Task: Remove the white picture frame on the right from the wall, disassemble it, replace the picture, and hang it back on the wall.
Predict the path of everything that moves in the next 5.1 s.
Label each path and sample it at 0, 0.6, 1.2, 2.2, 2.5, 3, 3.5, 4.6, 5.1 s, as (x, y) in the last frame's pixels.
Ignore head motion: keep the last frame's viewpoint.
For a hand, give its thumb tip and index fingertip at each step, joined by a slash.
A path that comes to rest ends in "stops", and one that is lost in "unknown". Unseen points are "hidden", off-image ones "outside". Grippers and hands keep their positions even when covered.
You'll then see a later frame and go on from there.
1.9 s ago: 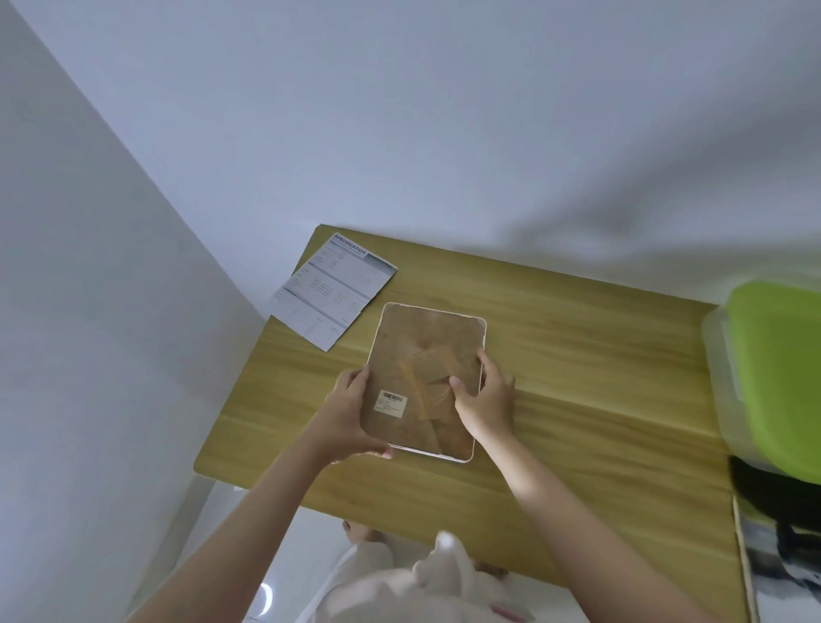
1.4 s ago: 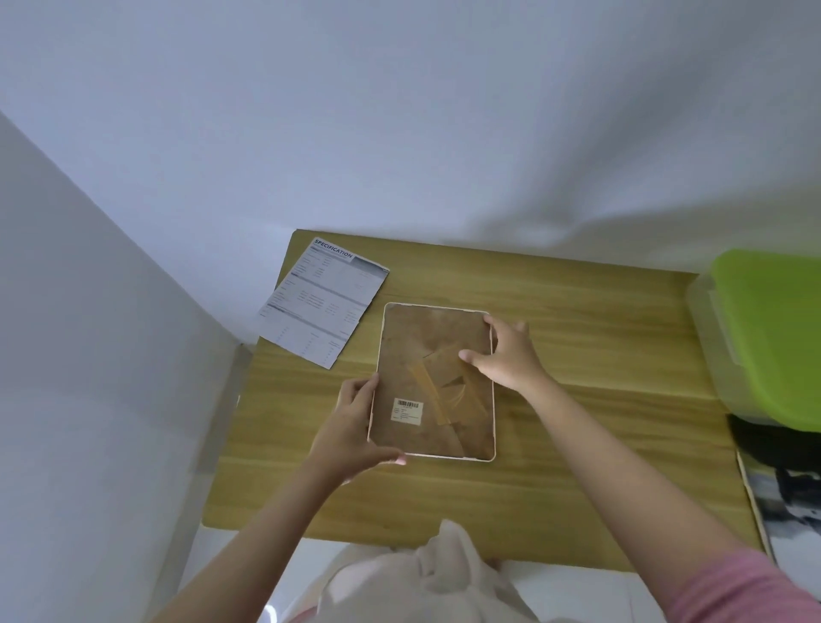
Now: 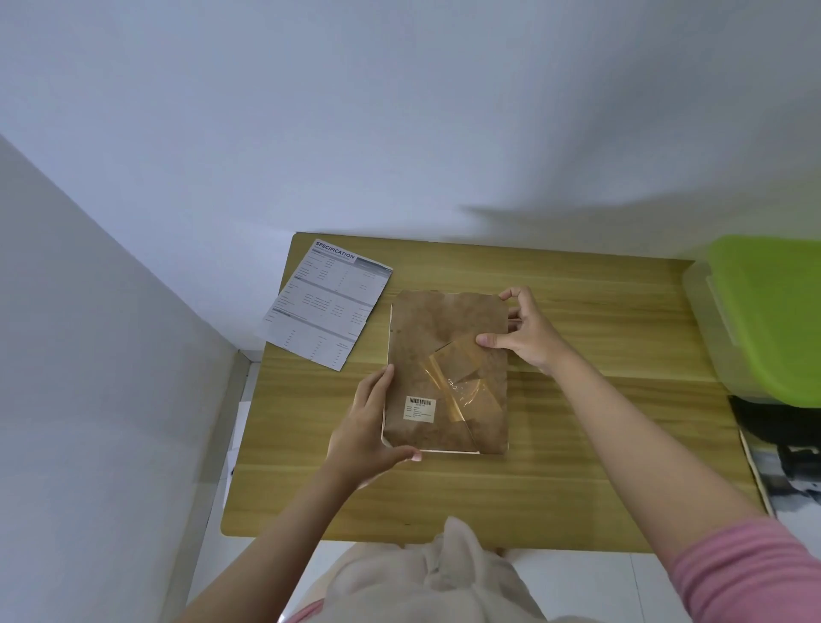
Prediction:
brown backing board: (448, 371) (449, 373) (440, 348) (610, 376) stops
left hand: (427, 460)/(392, 361) (428, 461)/(393, 367) (416, 426)/(380, 347) (589, 431)/(560, 384) (587, 428)/(557, 385) (590, 431)/(560, 384) (449, 403)/(427, 367) (400, 425)/(384, 367) (400, 426)/(385, 368)
right hand: (476, 340)/(497, 300) (497, 379)/(521, 343) (493, 366)/(499, 333) (657, 384)/(654, 356) (655, 385)/(650, 358) (655, 388)/(648, 361) (540, 345)/(540, 325) (452, 344)/(472, 301) (471, 351)/(485, 310)

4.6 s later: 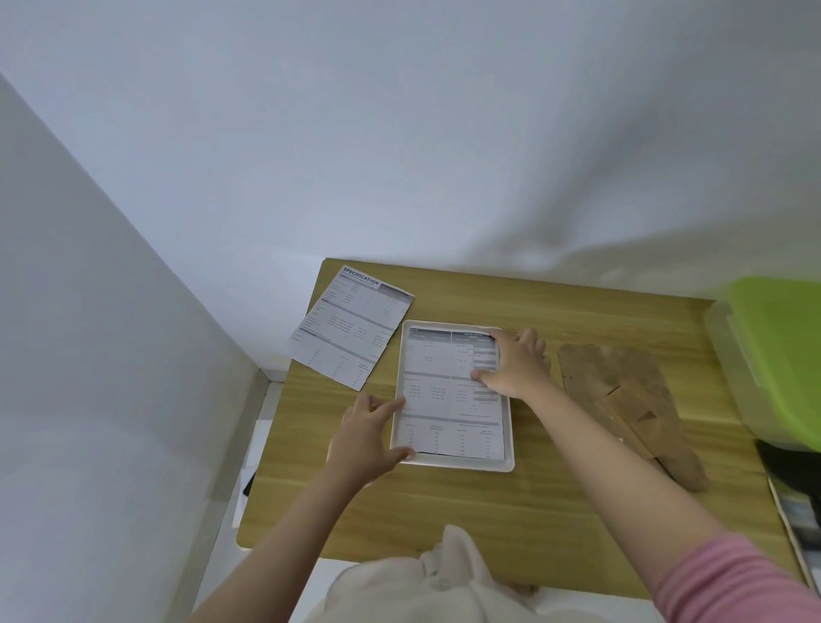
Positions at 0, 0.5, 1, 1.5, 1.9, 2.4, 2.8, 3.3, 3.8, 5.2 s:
printed sheet with tables: (453, 393) (455, 394) (485, 381) (694, 484) outside (816, 529) (805, 525) (818, 526) stops
left hand: (416, 448)/(402, 389) (416, 449)/(404, 391) (436, 438)/(429, 387) (652, 542)/(653, 480) outside/(820, 572) outside/(797, 546) outside/(791, 534) (645, 512)/(631, 476) (352, 405)/(347, 388) (293, 350)/(292, 334)
right hand: (469, 371)/(490, 330) (488, 379)/(503, 339) (528, 373)/(545, 339) (743, 486)/(756, 452) outside outside outside (713, 470)/(708, 455) (433, 368)/(435, 352) (375, 297)/(387, 259)

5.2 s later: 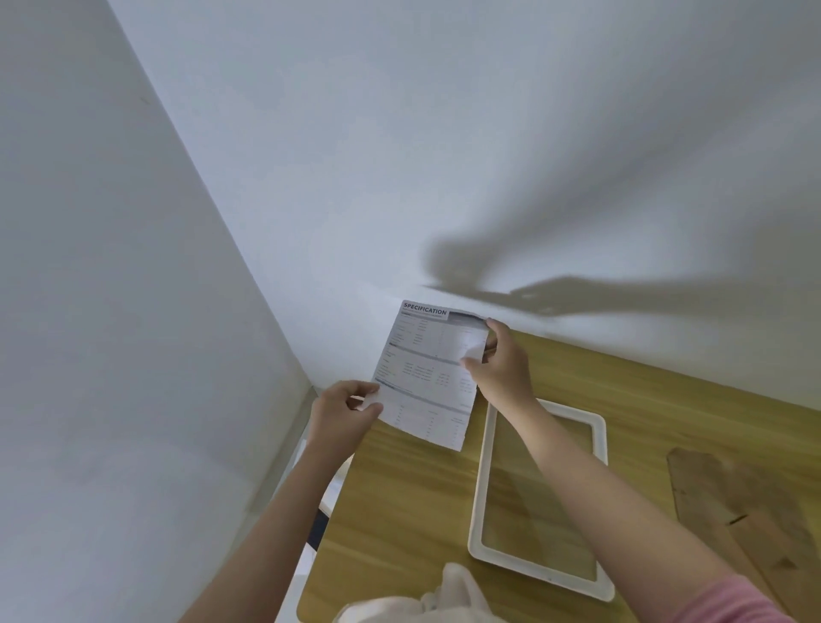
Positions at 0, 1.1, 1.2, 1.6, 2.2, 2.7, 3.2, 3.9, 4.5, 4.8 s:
brown backing board: (750, 533) (750, 533) (750, 533) (750, 533) (750, 533) (744, 547) (744, 550) (565, 486) (538, 482) (537, 483)
specification sheet with truck photo: (427, 372) (539, 483) (538, 481) (538, 480) (506, 462) (506, 462) (506, 462) (506, 462) hidden hidden
left hand: (377, 405)/(378, 387) (503, 547)/(490, 495) (504, 545)/(491, 493) (503, 539)/(491, 493) (686, 594)/(660, 541) outside/(705, 573) outside/(700, 556) (527, 536)/(513, 480) (500, 524)/(483, 482) (487, 522)/(483, 486)
right hand: (468, 360)/(485, 320) (583, 482)/(589, 447) (585, 482)/(587, 450) (585, 476)/(594, 440) (767, 571)/(779, 543) (814, 606)/(820, 586) outside (615, 535)/(642, 494) (582, 532)/(614, 491) (580, 535)/(612, 493)

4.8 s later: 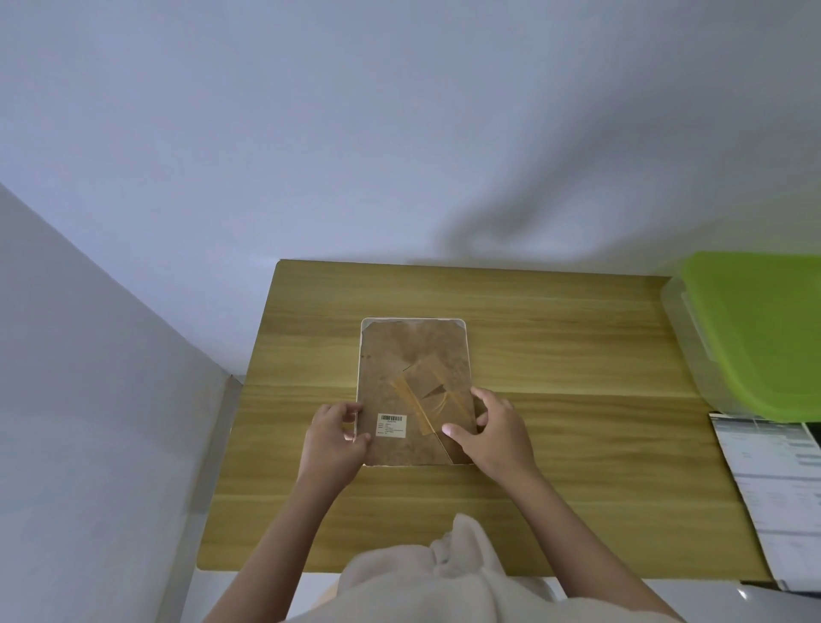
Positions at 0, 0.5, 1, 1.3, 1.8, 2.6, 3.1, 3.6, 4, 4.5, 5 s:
white picture frame: (414, 390) (414, 390) (414, 390) (414, 390) (414, 390) (419, 395) (403, 334) (410, 323) (422, 309) (576, 232) outside
brown backing board: (414, 392) (415, 390) (415, 390) (415, 390) (415, 391) (419, 395) (415, 348) hidden hidden hidden hidden
specification sheet with truck photo: hidden hidden hidden hidden hidden hidden hidden (411, 312) (422, 305) (573, 229) outside
left hand: (368, 435)/(362, 407) (364, 435)/(363, 407) (365, 438)/(368, 371) (361, 440)/(371, 357) (363, 434)/(377, 335) (364, 439)/(365, 377) (386, 382)/(391, 322) (434, 395)/(429, 334) (355, 352)/(360, 314) (482, 292)/(477, 220) (794, 201)/(814, 113)
right hand: (446, 422)/(473, 381) (443, 423)/(471, 386) (439, 429)/(461, 350) (440, 435)/(455, 340) (440, 410)/(441, 320) (445, 406)/(462, 338) (409, 328)/(432, 258) (454, 309)/(487, 247) (493, 297)/(516, 244) (651, 231)/(688, 170) outside

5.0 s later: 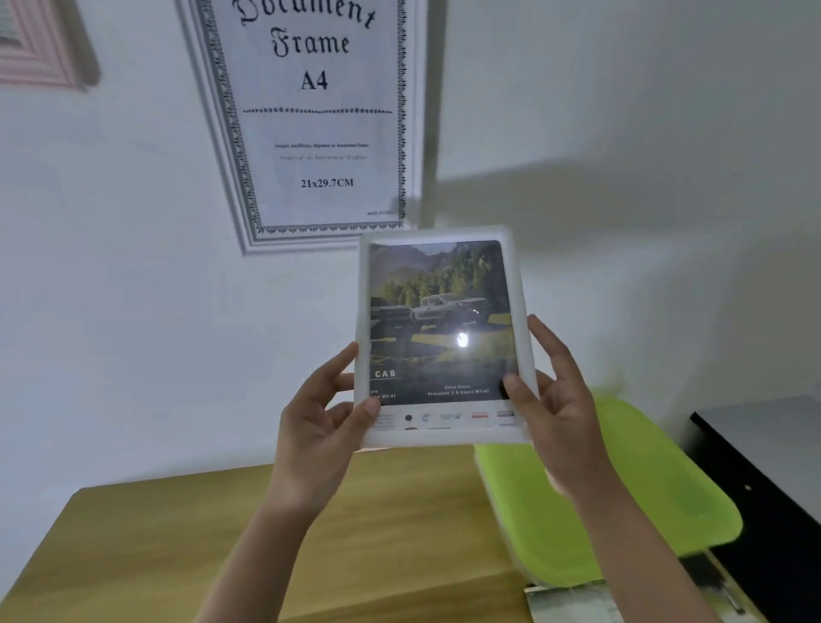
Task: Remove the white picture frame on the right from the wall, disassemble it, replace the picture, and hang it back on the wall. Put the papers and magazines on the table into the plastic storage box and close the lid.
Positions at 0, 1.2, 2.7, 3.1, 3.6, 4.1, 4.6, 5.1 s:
white picture frame: (443, 337) outside outside outside outside hidden hidden hidden
specification sheet with truck photo: (443, 334) outside outside outside outside hidden hidden hidden
green plastic lid: (609, 495) (609, 495) (609, 495) (609, 495) (609, 495) (609, 495) (574, 484) (579, 463)
left hand: (374, 403)/(361, 346) outside (530, 39)/outside (523, 46)/outside (534, 242)/(506, 210) (545, 506)/(509, 474) (539, 526)/(504, 498) (530, 517)/(510, 464)
right hand: (503, 376)/(523, 317) outside (658, 33)/outside (651, 55)/(674, 10) (628, 219)/(634, 187) (664, 481)/(679, 455) (657, 495)/(675, 465) (671, 479)/(696, 442)

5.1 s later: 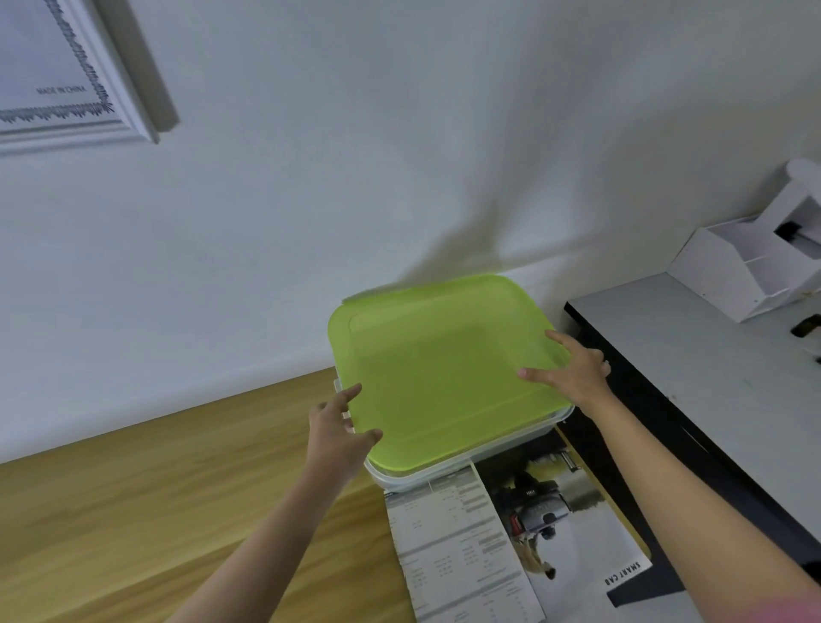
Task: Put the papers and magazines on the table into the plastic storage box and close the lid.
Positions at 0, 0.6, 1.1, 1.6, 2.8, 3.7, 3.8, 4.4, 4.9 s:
printed sheet with tables: (458, 550) (458, 550) (458, 550) (458, 550) (465, 553) (577, 520) (556, 487) (408, 393) (419, 393)
green plastic lid: (446, 370) (242, 437) (143, 516) (175, 494) stops
car magazine: (545, 516) (545, 516) (545, 516) (545, 516) (537, 516) (664, 492) (641, 458) (475, 376) (476, 383)
left hand: (379, 435)/(361, 387) (154, 530)/(134, 461) (24, 621)/(3, 552) (62, 580)/(36, 543) (427, 583)/(420, 550) (537, 547)/(511, 481) (520, 515)/(491, 455) (377, 403)/(360, 374) (396, 394)/(380, 373)
right hand: (517, 373)/(546, 333) (324, 434)/(378, 376) (201, 532)/(263, 478) (239, 545)/(275, 496) (523, 616)/(548, 580) (651, 603)/(757, 585) (630, 565)/(732, 543) (447, 423)/(511, 391) (449, 418)/(502, 397)

